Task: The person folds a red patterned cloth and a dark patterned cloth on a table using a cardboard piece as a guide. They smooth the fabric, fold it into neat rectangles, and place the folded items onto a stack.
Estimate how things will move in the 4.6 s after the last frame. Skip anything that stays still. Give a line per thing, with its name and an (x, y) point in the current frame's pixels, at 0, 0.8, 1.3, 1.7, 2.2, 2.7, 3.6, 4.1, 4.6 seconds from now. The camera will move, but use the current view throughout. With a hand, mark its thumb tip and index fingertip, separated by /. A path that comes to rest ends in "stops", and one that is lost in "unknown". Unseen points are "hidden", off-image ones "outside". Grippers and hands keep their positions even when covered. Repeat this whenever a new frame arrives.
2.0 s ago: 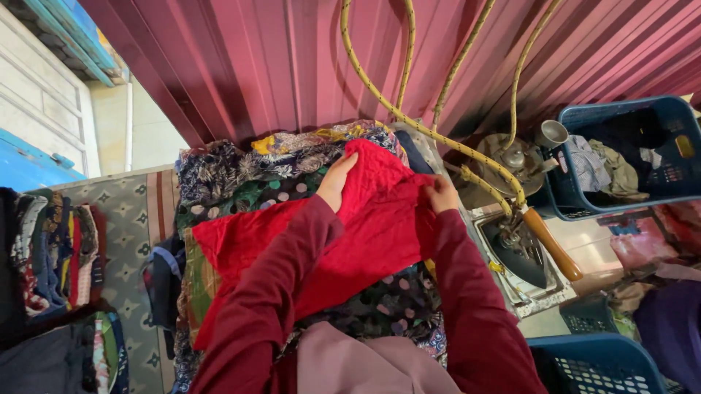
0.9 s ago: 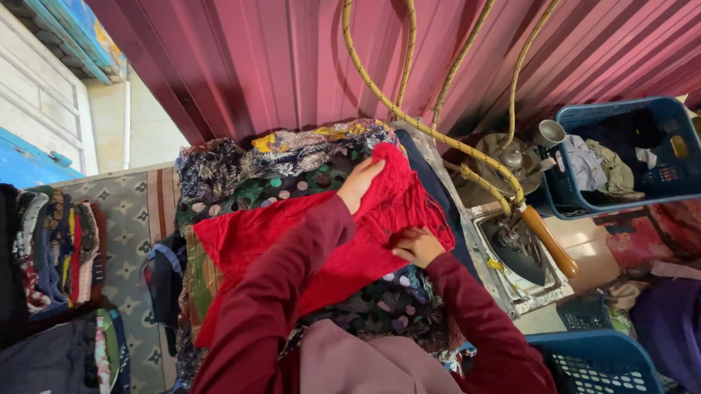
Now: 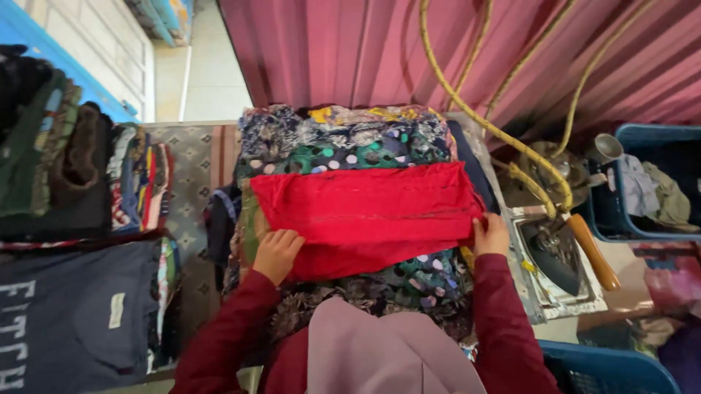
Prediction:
red patterned cloth: (367, 219) (362, 219) (343, 218) (291, 219) (290, 224) (286, 225) (290, 228) (313, 221) (186, 297)
left hand: (297, 249)/(301, 240) (366, 260)/(366, 232) (368, 272)/(369, 240) (364, 273)/(360, 249) (295, 243)/(280, 219) (264, 169)/(256, 163) (281, 218)/(267, 194) (273, 214)/(281, 215) (186, 238)/(225, 219)
right hand: (472, 221)/(481, 216) (455, 239)/(453, 238) (419, 198)/(428, 194) (303, 259)/(295, 241) (333, 225)/(330, 202) (334, 183)/(335, 166) (293, 197)/(288, 177) (361, 200)/(353, 196) (280, 301)/(232, 304)

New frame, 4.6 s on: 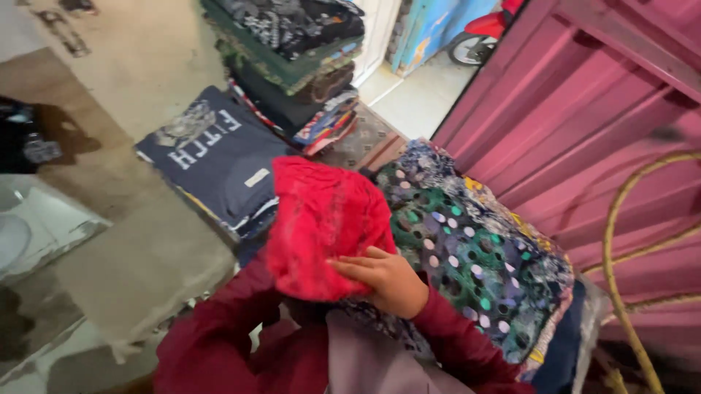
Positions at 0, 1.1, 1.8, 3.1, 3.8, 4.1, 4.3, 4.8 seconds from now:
red patterned cloth: (326, 227) (190, 143) (203, 143) (182, 128) (154, 150) (154, 150) (154, 150) (165, 134)
brown cardboard piece: hidden (153, 117) (172, 110) (158, 74) (94, 17) (363, 146) (387, 214) (377, 219)
left hand: (323, 190)/(353, 202) (163, 123)/(174, 117) (173, 120)/(175, 113) (128, 65)/(124, 58) (82, 42)/(72, 23) (262, 176)/(261, 166) (228, 181)/(223, 161) (166, 152)/(155, 149)
right hand: (359, 291)/(335, 259) (247, 185)/(219, 178) (272, 185)/(266, 190) (212, 179)/(208, 149) (249, 143)/(271, 110) (386, 108)/(394, 110) (387, 158)/(398, 140) (229, 236)/(204, 220)

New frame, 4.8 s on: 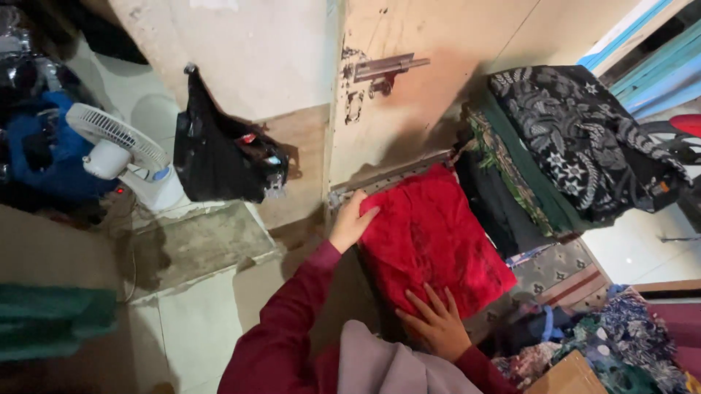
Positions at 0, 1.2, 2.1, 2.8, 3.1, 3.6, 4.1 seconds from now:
red patterned cloth: (433, 241) (404, 213) (397, 221) (427, 223) (430, 223) (431, 230) (419, 212)
brown cardboard piece: (570, 380) (570, 380) (570, 380) (570, 380) (570, 380) (570, 380) outside
dark green polka-dot cloth: (613, 356) (613, 356) (613, 356) (613, 356) (613, 356) (613, 356) outside
left hand: (376, 210)/(366, 201) (397, 181)/(402, 169) (337, 194)/(336, 192) (440, 201)/(448, 175) (436, 198)/(443, 172) (444, 208)/(449, 179) (509, 370)/(516, 354)
right hand: (414, 333)/(399, 309) (434, 154)/(434, 154) (418, 159)/(415, 160) (489, 251)/(490, 260) (499, 246)/(509, 244) (485, 303)/(500, 280) (573, 377)/(590, 370)

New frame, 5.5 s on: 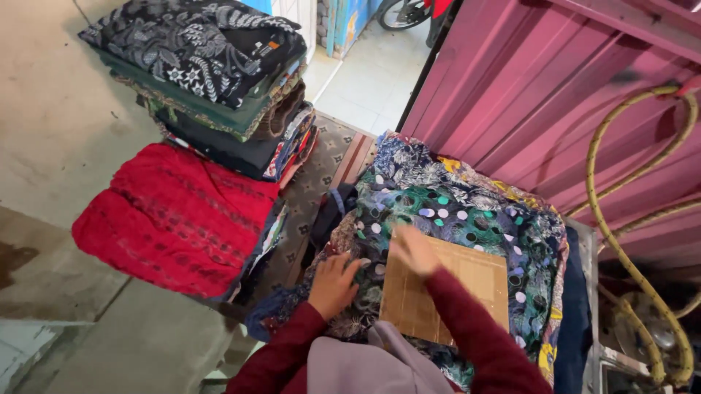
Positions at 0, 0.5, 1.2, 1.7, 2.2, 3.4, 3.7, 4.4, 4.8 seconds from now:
brown cardboard piece: (447, 290) (468, 277) stops
dark green polka-dot cloth: (444, 268) (445, 268) (432, 280) (421, 279) (418, 292) (418, 289) (426, 287) (441, 279) (450, 281)
left hand: (355, 282)/(356, 259) (338, 281)/(342, 278) (315, 275)/(311, 273) (308, 269)/(302, 264) (296, 285)/(294, 274) outside/(408, 393) (497, 311)/(494, 309) (557, 245)/(559, 245) (586, 238)/(588, 232)
right hand: (390, 248)/(394, 228) (437, 320)/(439, 293) (444, 371)/(442, 354) outside/(450, 370) outside outside (544, 391)/(550, 381) (552, 391)/(572, 380) outside/(591, 389)

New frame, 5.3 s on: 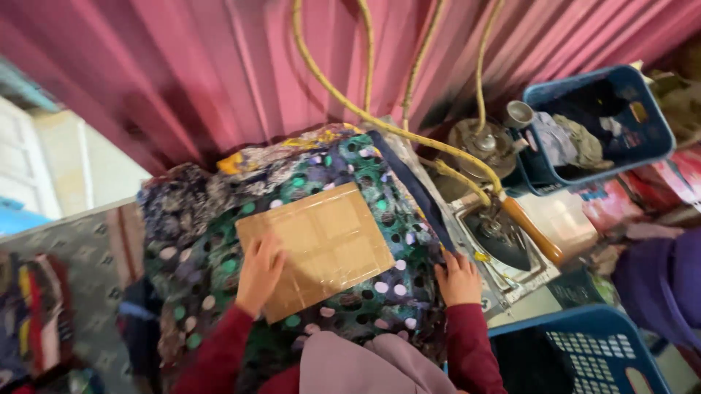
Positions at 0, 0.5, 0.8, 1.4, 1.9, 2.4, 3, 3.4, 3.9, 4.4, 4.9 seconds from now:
brown cardboard piece: (315, 251) (315, 237) (267, 255) (250, 264) (227, 278) (227, 273) (233, 273) (234, 281) (239, 278) (235, 276) (234, 274)
dark green polka-dot cloth: (307, 274) (301, 274) (310, 262) (310, 266) (303, 255) (309, 244) (313, 245) (320, 254) (321, 256) (327, 247) (311, 237)
left hand: (283, 253)/(279, 240) (189, 363)/(163, 363) (199, 365)/(182, 370) (195, 375)/(184, 370) (213, 378)/(198, 390) (182, 339)/(189, 330) (228, 310)/(217, 295) (218, 322)/(207, 300) (225, 319)/(214, 294) (222, 319)/(212, 294) (228, 324)/(216, 299)
right hand: (431, 267)/(438, 250) (372, 239)/(367, 222) (331, 255)/(320, 234) (310, 261)/(305, 240) (243, 296)/(221, 276) (248, 316)/(219, 306) (261, 307)/(231, 300) (269, 304)/(250, 295) (425, 345)/(415, 312) (431, 305)/(427, 297) (392, 186)/(389, 178)

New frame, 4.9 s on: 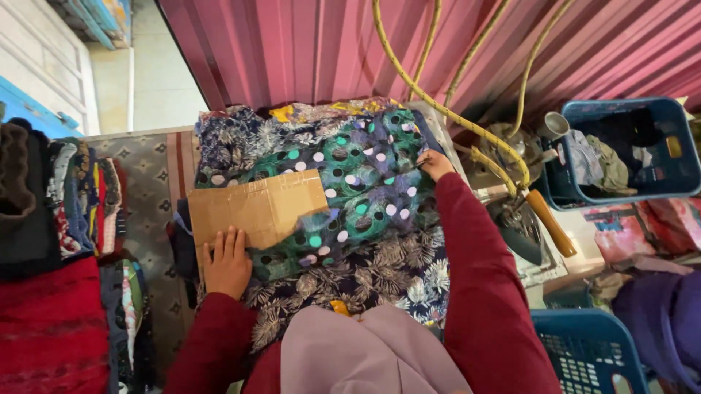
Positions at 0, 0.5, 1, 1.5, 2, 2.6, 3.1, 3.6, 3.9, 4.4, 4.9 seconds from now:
dark green polka-dot cloth: (334, 197) (339, 195) (335, 196) (337, 193) (338, 193) (333, 182) (331, 200) (333, 202) stops
left hand: (245, 257)/(239, 231) (315, 232)/(298, 211) (307, 222)/(305, 214) (306, 217)/(307, 206) (290, 204)/(291, 195) (219, 159)/(209, 155) (213, 196)/(217, 190) (226, 208)/(218, 199) (303, 189)/(304, 181) (308, 178)/(307, 172) (320, 215)/(314, 191)
right hand: (417, 168)/(416, 160) (427, 178)/(436, 163) (409, 154)/(413, 156) (378, 201)/(379, 182) (374, 154)/(368, 147) (365, 112)/(356, 100) (411, 155)/(402, 148) (431, 175)/(428, 172) (421, 172)/(411, 160) (432, 162)/(423, 154) (393, 164)/(392, 149)

